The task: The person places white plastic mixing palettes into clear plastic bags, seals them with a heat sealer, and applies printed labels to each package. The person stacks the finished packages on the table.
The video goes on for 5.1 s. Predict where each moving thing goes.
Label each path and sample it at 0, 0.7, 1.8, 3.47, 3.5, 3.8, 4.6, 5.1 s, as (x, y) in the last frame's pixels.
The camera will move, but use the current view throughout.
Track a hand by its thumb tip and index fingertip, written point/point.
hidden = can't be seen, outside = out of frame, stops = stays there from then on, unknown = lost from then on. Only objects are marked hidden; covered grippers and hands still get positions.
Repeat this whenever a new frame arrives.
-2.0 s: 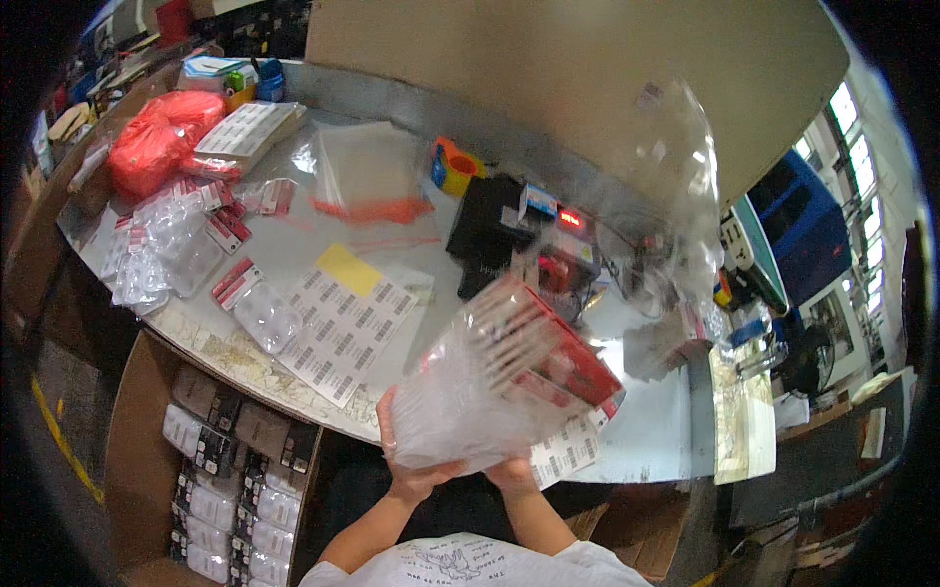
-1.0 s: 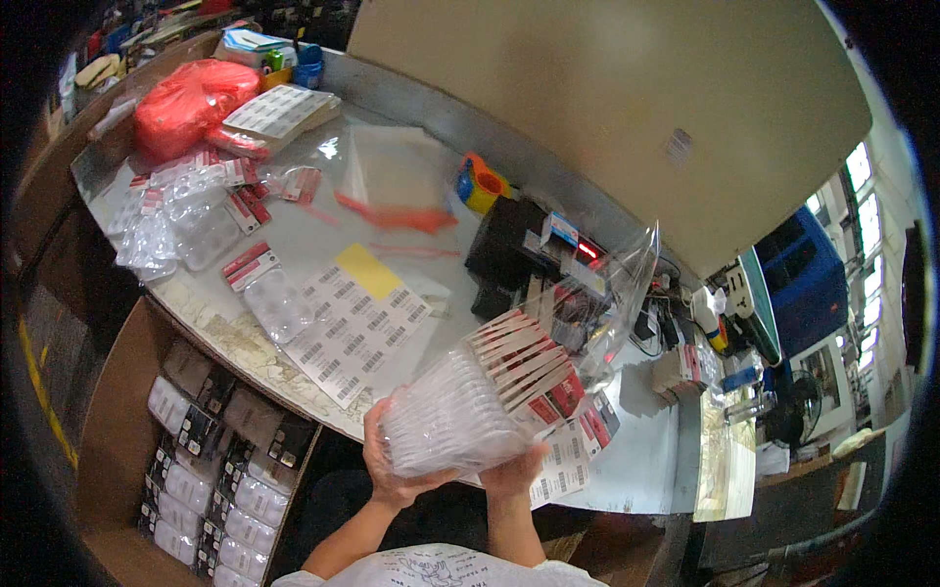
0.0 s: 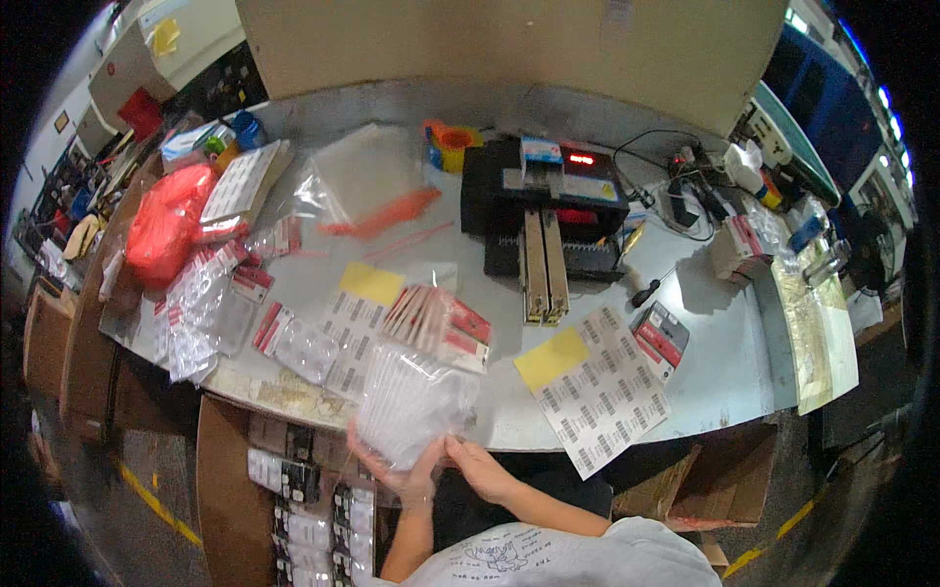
bagged bundle of white palettes: (420, 379) (442, 386) (436, 388) (419, 365) (419, 365) (419, 365) (419, 365) (425, 408)
left hand: (426, 443)/(360, 420) (464, 439)/(386, 403) (469, 445)/(396, 407) (453, 482)/(429, 472) (442, 479)/(405, 465) (424, 473)/(421, 477) (413, 485)/(422, 482) (377, 495)/(367, 492)
right hand: (445, 442)/(424, 440) (485, 433)/(470, 422) (488, 437)/(450, 410) (505, 473)/(507, 458) (497, 482)/(497, 469) (441, 485)/(441, 475) (697, 439)/(696, 435) (531, 463)/(533, 449)

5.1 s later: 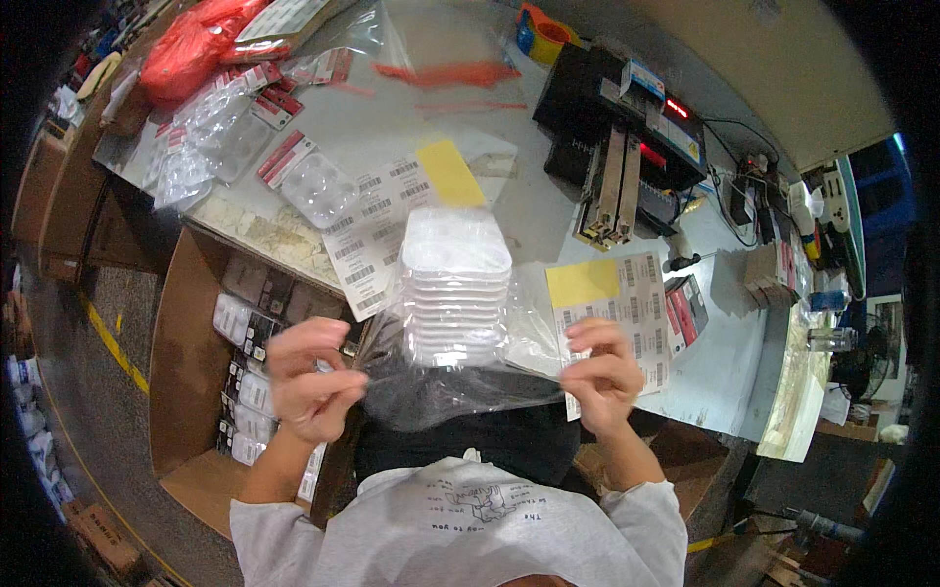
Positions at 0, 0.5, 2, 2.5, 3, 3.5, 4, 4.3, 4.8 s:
bagged bundle of white palettes: (457, 289) (450, 423) (452, 251) (452, 251) (452, 251) (452, 251) (458, 249) (433, 256) (294, 414)
barcode label sheet: (611, 323) (611, 323) (591, 356) (569, 373) (561, 347) stops
white barcode sticker: hidden hidden hidden hidden (618, 296) (480, 267) (484, 271) (448, 297) (283, 419)
left hand: (367, 383)/(357, 377) (345, 408)/(349, 417) (587, 293)/(587, 260) (587, 298)/(579, 302) (574, 274)/(567, 269) (534, 392)/(549, 363) (450, 330)/(444, 296) (476, 334)/(409, 284) (280, 441)/(277, 391)
right hand: (551, 390)/(560, 376) (540, 391)/(534, 397) (607, 283)/(601, 261) (616, 317)/(611, 296) (632, 315)/(633, 306) (496, 243)/(504, 243) (511, 229)/(522, 228) (478, 323)/(488, 263) (457, 367)/(438, 346)

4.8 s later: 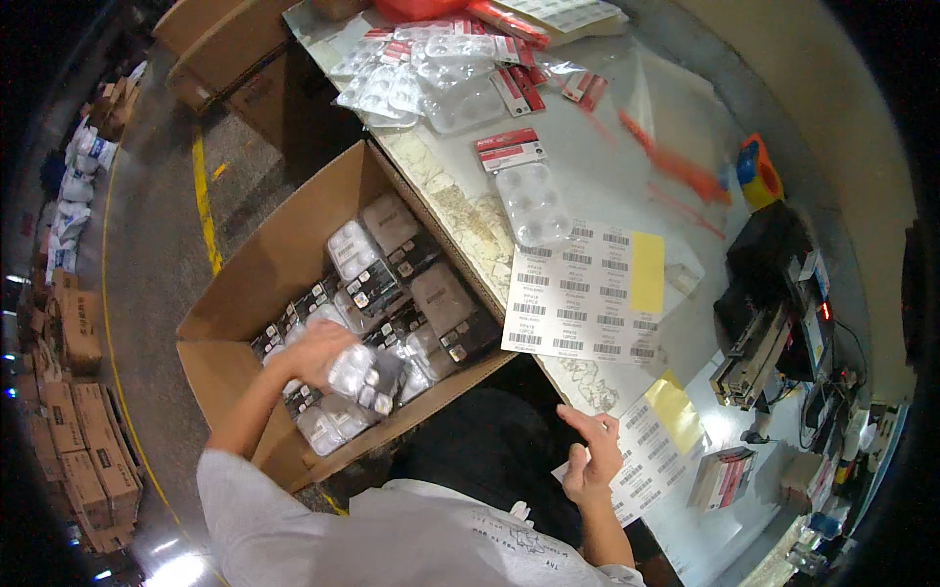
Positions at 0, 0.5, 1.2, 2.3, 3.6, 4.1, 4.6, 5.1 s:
bagged bundle of white palettes: (366, 376) (412, 354) (406, 334) stops
stack of packaged palettes with red header cards: (467, 97) (467, 97) (467, 97) (544, 165) (554, 158) (520, 175) (482, 205) (531, 226)
barcode label sheet: (640, 448) (632, 451) (682, 421) stops
left hand: (333, 390)/(360, 345) (387, 339)/(420, 322) (526, 213)/(500, 193) (514, 118)/(464, 108) (487, 141)/(465, 126) (437, 184)/(422, 166) (456, 216)/(447, 207) (523, 279)/(497, 170)
right hand: (572, 439)/(569, 414) (621, 485)/(646, 464) (586, 257)/(610, 238) (560, 192)/(586, 201) (540, 183)/(550, 176) (529, 213)/(536, 188) (489, 226)/(491, 199) (508, 285)/(565, 184)

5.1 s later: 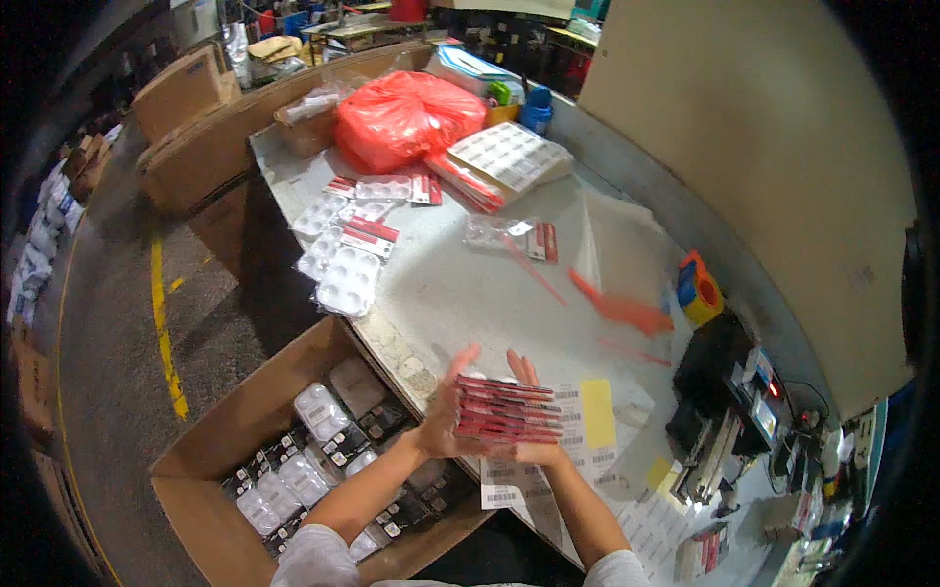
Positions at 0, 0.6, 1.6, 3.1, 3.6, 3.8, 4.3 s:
stack of packaged palettes with red header cards: (502, 414) (556, 363) (539, 383) (540, 367) (505, 376) (493, 404) (487, 393)
left hand: (496, 451)/(466, 358) (404, 301)/(352, 278) (418, 205)/(379, 193) (343, 222)/(319, 205) (412, 359)/(399, 331) (419, 389)/(432, 361) (430, 450)/(445, 393)
right hand: (482, 455)/(525, 361) (510, 393)/(531, 381) (478, 421)/(483, 390) (489, 408)/(500, 381) (480, 440)/(488, 378) (481, 476)/(497, 413) (478, 496)/(574, 401)

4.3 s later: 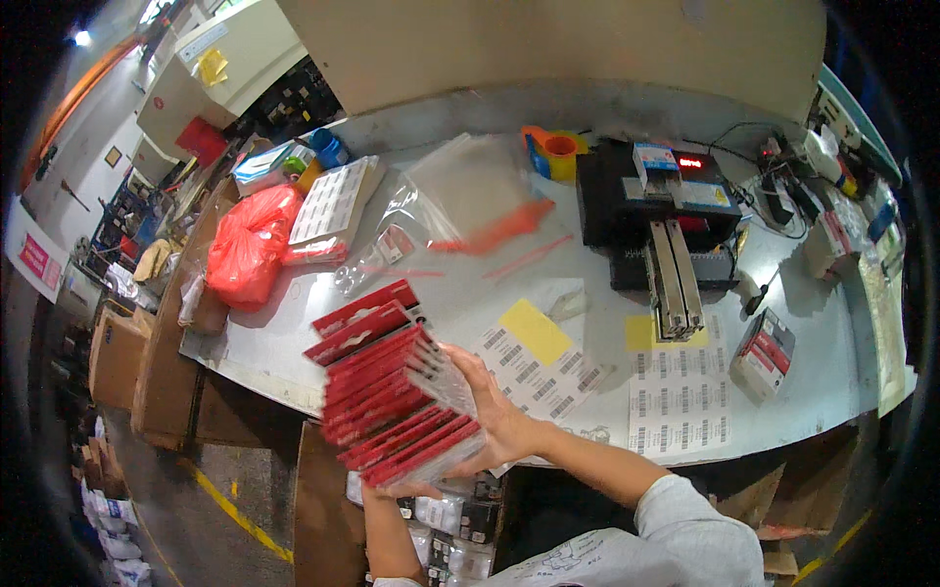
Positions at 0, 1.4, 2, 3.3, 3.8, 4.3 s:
stack of packaged palettes with red header cards: (399, 399) (413, 395) (441, 462) (473, 493) (473, 506) (486, 511)
left hand: (412, 465)/(406, 414) (458, 441)/(436, 399) unknown
right hand: (451, 479)/(445, 360) (470, 447)/(446, 340) (498, 529)/(469, 459) (531, 559)/(541, 497) (534, 566)/(540, 515) (552, 518)/(561, 465)

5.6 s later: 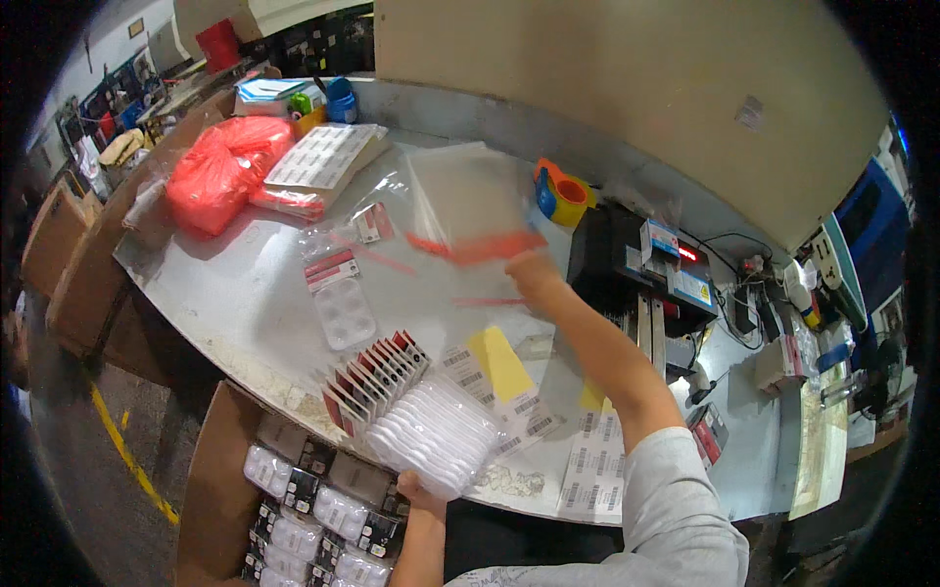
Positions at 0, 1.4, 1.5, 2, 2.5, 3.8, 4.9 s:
stack of packaged palettes with red header cards: (416, 415) (516, 534) (510, 539) (519, 544) (505, 539) (490, 539) (509, 547)
clear plastic bag: (473, 205) (513, 436) (511, 438) (502, 440) (507, 443) (497, 470) (507, 530)
left hand: (446, 473)/(408, 427) outside/(479, 509) outside/(468, 510) outside/(439, 512) outside/(468, 527) (495, 576)/(428, 523) outside/(461, 541)
right hand: (515, 277)/(512, 277) (525, 462)/(523, 454) (538, 467)/(536, 460) (522, 482)/(522, 477) (503, 491)/(510, 488) (547, 532)/(554, 533) (514, 576)/(502, 551)

